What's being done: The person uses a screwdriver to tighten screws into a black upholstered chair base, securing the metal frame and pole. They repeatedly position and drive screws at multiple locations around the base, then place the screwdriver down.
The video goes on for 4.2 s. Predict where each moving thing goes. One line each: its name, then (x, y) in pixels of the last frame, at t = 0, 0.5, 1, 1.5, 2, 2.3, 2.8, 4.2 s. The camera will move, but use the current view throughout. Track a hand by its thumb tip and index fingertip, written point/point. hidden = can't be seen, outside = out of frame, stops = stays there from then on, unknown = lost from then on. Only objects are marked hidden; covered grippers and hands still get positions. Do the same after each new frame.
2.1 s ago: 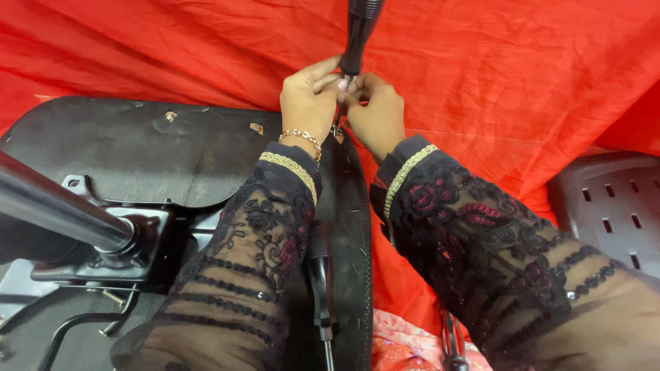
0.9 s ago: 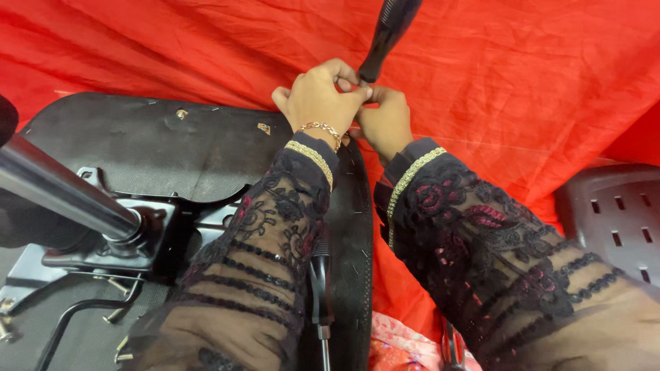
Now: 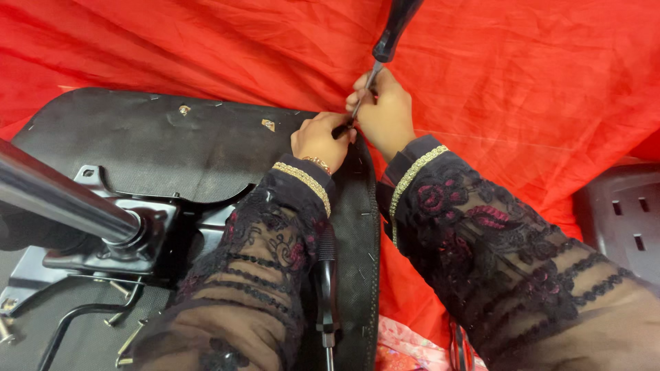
black-handled Phillips screwdriver: (386, 47) (416, 49) (415, 52) (402, 56) (385, 54) (380, 61) (380, 60) (430, 56)
left hand: (354, 130)/(350, 118) (345, 123)/(341, 124) (348, 122)/(334, 120) (345, 128)/(347, 118) (347, 128)/(345, 118) (345, 129)/(344, 120) (349, 131)/(342, 123) (326, 116)/(315, 120)
right hand: (362, 89)/(358, 83) (371, 90)/(374, 82) (370, 94)/(374, 89) (363, 91)/(367, 87) (358, 97)/(361, 90) (356, 99)/(357, 93) (349, 105)/(355, 97) (380, 92)/(385, 84)

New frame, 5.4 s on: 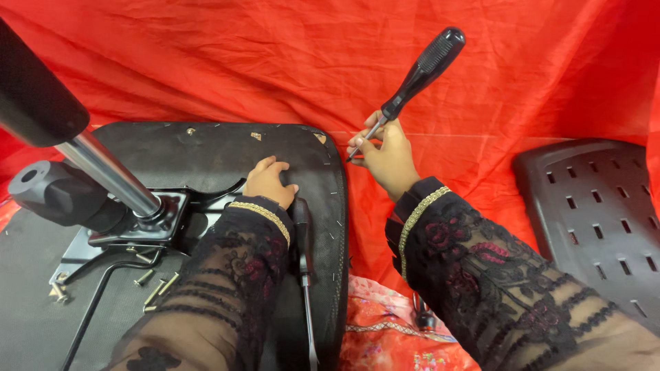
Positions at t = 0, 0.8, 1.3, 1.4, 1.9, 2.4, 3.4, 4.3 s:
black-handled Phillips screwdriver: (398, 101) (338, 104) (313, 100) (305, 101) (286, 112) (284, 113) (279, 107) (272, 95)
left hand: (295, 187)/(286, 166) (275, 188)/(275, 166) (259, 167)/(244, 136) (257, 161)/(245, 134) (258, 159)/(250, 141) (259, 156)/(255, 141) (253, 145)/(252, 141) (258, 146)/(253, 142)
right hand: (360, 140)/(367, 126) (310, 124)/(313, 126) (284, 112)/(284, 118) (276, 114)/(278, 118) (262, 124)/(261, 127) (260, 125)/(261, 127) (259, 122)/(258, 127) (263, 121)/(263, 122)

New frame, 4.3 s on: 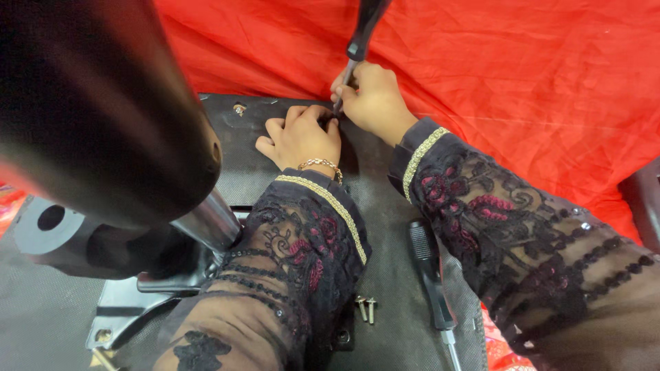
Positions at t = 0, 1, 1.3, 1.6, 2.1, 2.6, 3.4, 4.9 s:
black-handled Phillips screwdriver: (358, 47) (342, 48) (353, 43) (345, 48) (348, 54) (348, 45) (360, 46) (356, 40)
left hand: (334, 125)/(327, 119) (360, 50)/(328, 9) (373, 58)/(351, 33) (373, 54)/(333, 44) (365, 63)/(339, 53) (352, 54)/(330, 50) (332, 124)/(328, 116) (334, 123)/(325, 118)
right hand: (342, 87)/(340, 88) (334, 97)/(341, 92) (331, 93)/(333, 81) (339, 87)/(338, 81) (337, 91)/(331, 80) (322, 50)/(328, 45) (351, 42)/(358, 22) (347, 55)/(355, 39)

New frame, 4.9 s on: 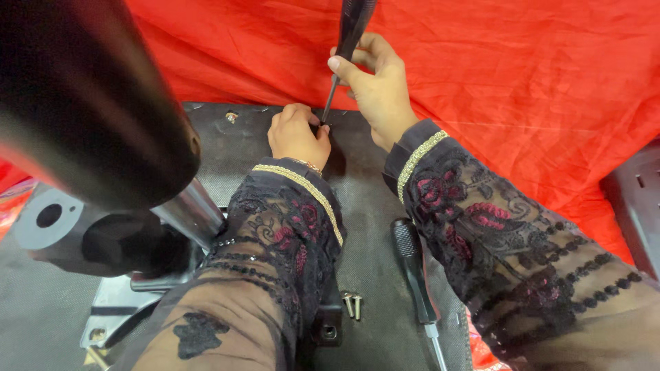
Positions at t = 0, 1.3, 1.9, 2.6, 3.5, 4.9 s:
black-handled Phillips screwdriver: (344, 49) (358, 52) (371, 58) (366, 61) (372, 61) (357, 61)
right hand: (336, 64)/(343, 49) (348, 64)/(348, 46) (347, 64)/(363, 57) (351, 63)/(369, 50) (354, 59)/(368, 52) (352, 62)/(353, 41)

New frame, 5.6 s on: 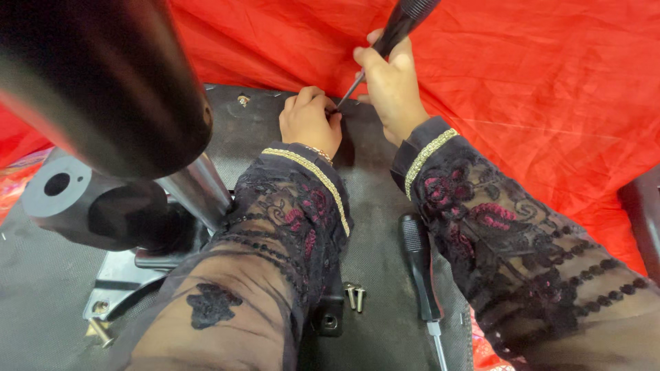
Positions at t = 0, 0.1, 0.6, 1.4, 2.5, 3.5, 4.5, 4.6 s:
black-handled Phillips screwdriver: (382, 47) (377, 48) (394, 51) (387, 48) (357, 33) (400, 62) (421, 51) (450, 56)
left hand: (337, 118)/(333, 111) (338, 118)/(331, 111) (338, 117)/(335, 103) (328, 119)/(327, 110) (372, 61)/(350, 34) (336, 123)/(334, 103) (332, 104)/(321, 99) (337, 118)/(331, 109)
right hand: (362, 53)/(373, 39) (357, 44)/(369, 42) (370, 47)/(381, 51) (363, 57)/(377, 40) (347, 72)/(350, 39) (374, 69)/(386, 61) (409, 50)/(415, 43) (442, 49)/(444, 48)

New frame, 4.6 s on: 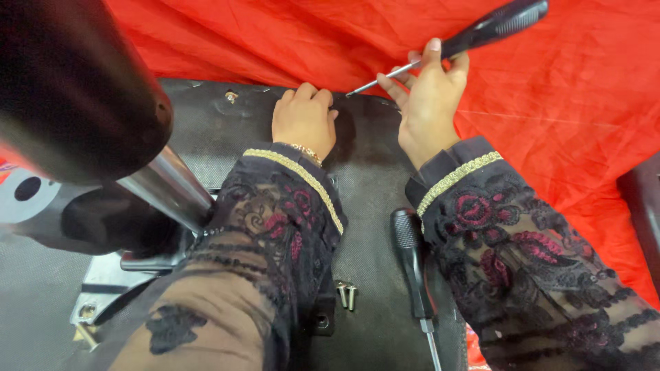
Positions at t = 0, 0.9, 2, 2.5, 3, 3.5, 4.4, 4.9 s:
black-handled Phillips screwdriver: (445, 49) (441, 121) (435, 124) (431, 125) (430, 125) (428, 126) (432, 128) (435, 132)
metal screw: hidden hidden hidden (318, 90) (319, 89) (320, 88) (329, 122) (354, 154)
left hand: (332, 116)/(326, 107) (327, 84)/(308, 80) (326, 88)/(309, 83) (319, 89)/(323, 84) (326, 86)/(316, 85) (323, 95)/(326, 85) (327, 113)/(325, 103) (339, 162)/(349, 143)
right hand: (436, 42)/(439, 41) (435, 113)/(431, 115) (437, 113)/(428, 121) (439, 113)/(427, 121) (437, 113)/(425, 122) (437, 112)/(425, 124) (439, 117)/(430, 124) (441, 122)/(428, 128)

